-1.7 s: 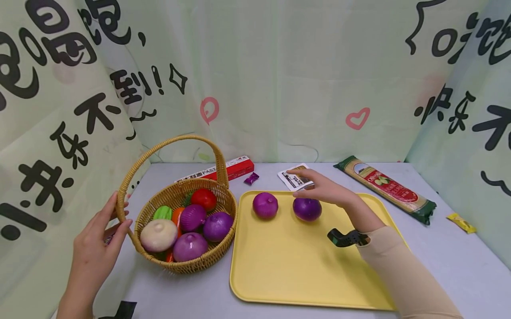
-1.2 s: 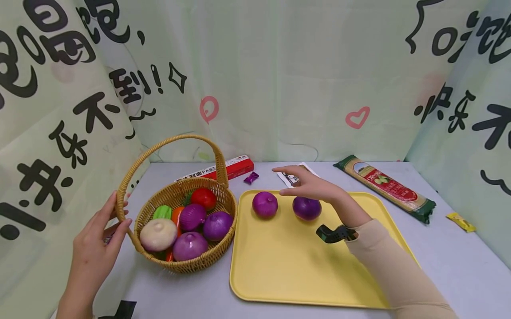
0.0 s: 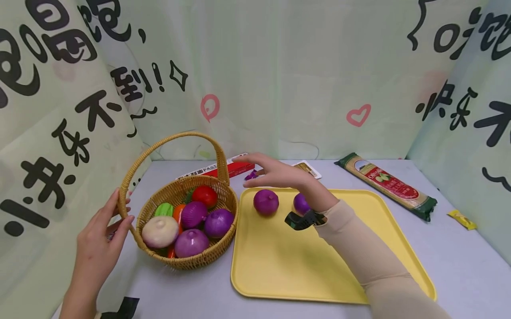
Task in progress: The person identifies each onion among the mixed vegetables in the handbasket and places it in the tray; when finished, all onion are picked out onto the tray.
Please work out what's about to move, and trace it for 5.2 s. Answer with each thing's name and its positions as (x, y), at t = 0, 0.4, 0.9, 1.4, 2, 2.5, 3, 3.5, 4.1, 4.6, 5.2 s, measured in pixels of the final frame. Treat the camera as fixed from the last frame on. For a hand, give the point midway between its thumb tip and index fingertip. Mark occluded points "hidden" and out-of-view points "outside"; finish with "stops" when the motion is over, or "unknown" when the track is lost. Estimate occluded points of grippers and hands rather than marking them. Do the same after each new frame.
white onion: (161, 231) (161, 231) (161, 231) (161, 231) (161, 231) (161, 231) (161, 231) (160, 234) (160, 232) (160, 219) (172, 213)
right hand: (246, 173) (234, 175) (217, 178) (199, 182) (187, 193) (172, 206) (167, 218) (168, 231) (165, 231) (166, 218) (176, 211)

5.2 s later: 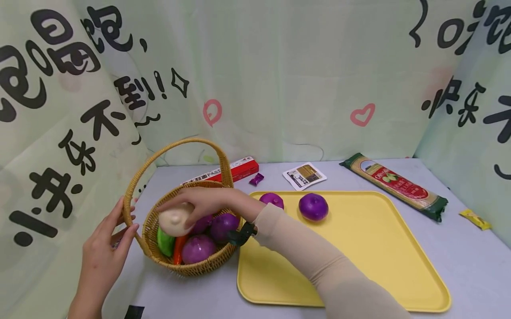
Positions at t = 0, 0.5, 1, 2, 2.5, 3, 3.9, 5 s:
white onion: (176, 220) (198, 212) (215, 203) (252, 194) (262, 193) (279, 188) (322, 185) (360, 197)
right hand: (180, 217) (202, 210) (219, 200) (254, 190) (267, 189) (283, 184) (326, 179) (364, 189)

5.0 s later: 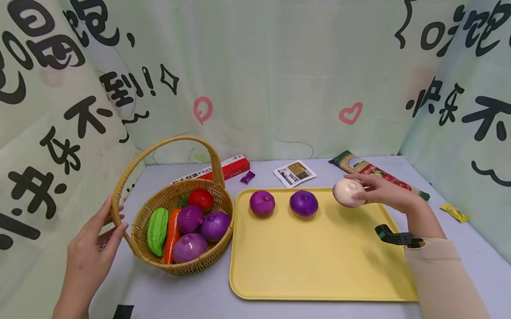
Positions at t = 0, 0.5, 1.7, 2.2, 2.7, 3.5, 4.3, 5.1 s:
white onion: (349, 193) (350, 202) (346, 207) stops
right hand: (353, 186) (356, 194) (356, 198) (361, 191) (344, 178) (284, 171) (246, 176) (205, 188)

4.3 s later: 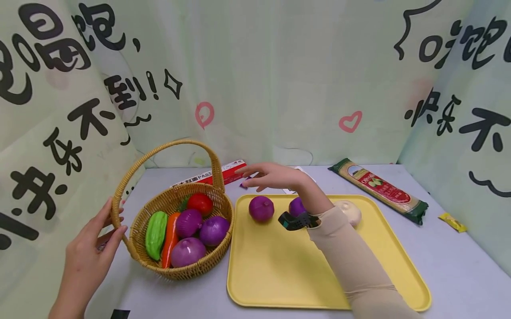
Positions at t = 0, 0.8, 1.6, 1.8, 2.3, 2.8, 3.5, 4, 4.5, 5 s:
magenta onion: (189, 223) (189, 223) (189, 223) (189, 223) (188, 224) (188, 223) (191, 215) (199, 210) (205, 204) (212, 196)
right hand: (246, 180) (205, 191) (189, 204) (188, 208) (192, 221) (193, 221) (196, 210) (204, 199) (209, 190) (215, 186)

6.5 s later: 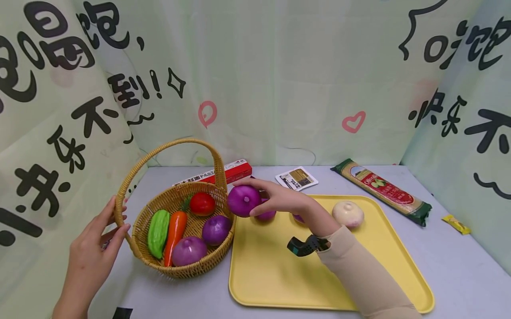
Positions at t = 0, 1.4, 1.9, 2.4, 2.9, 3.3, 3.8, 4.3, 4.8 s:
magenta onion: (244, 201) (259, 232) (261, 243) (264, 249) (262, 252) stops
right hand: (248, 198) (263, 228) (265, 237) (268, 244) (267, 246) (269, 244) (272, 240) (272, 236) (273, 224)

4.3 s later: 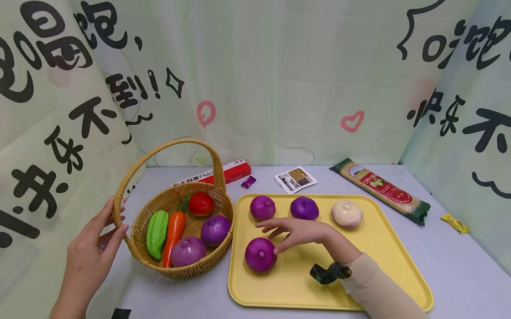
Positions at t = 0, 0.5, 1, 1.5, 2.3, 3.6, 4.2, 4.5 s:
dark purple onion: (216, 231) (216, 231) (216, 231) (216, 231) (216, 231) (209, 237) (206, 241) (207, 243)
right hand: (271, 236) (272, 224) (268, 208) (250, 205) (213, 211) (210, 217) (209, 222) (210, 229)

